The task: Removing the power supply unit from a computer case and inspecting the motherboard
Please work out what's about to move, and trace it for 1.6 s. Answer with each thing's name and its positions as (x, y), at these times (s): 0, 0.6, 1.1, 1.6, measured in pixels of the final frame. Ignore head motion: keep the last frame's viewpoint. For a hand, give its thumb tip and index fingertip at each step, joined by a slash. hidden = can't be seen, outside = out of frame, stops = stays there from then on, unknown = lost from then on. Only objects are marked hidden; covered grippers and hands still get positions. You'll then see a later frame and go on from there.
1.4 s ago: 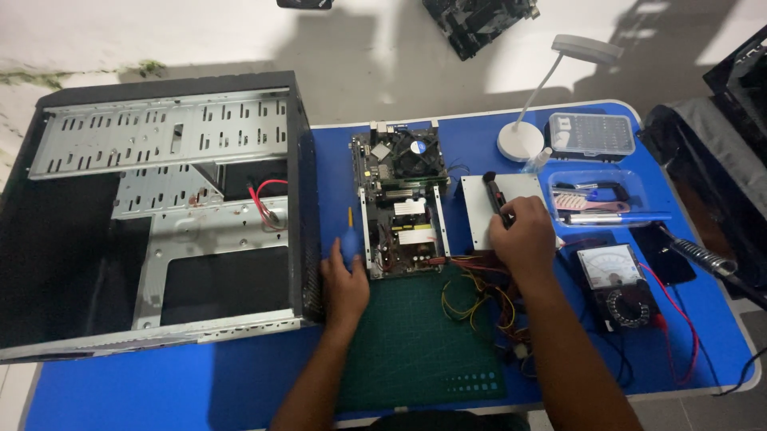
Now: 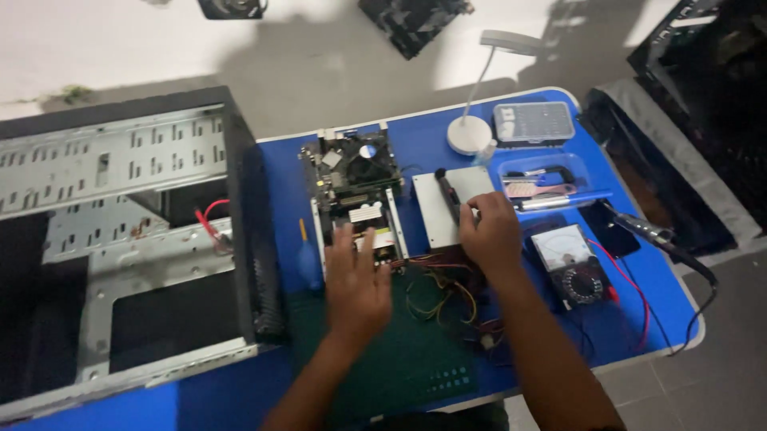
pink brush: (532, 189) (527, 188) (516, 188) (522, 184)
left hand: (387, 264)/(373, 230) (503, 240)/(492, 206) (527, 247)/(518, 201) (530, 244)/(515, 204)
right hand: (465, 207)/(470, 206) (525, 193)/(521, 181) (517, 193)/(516, 183) (519, 195)/(525, 179)

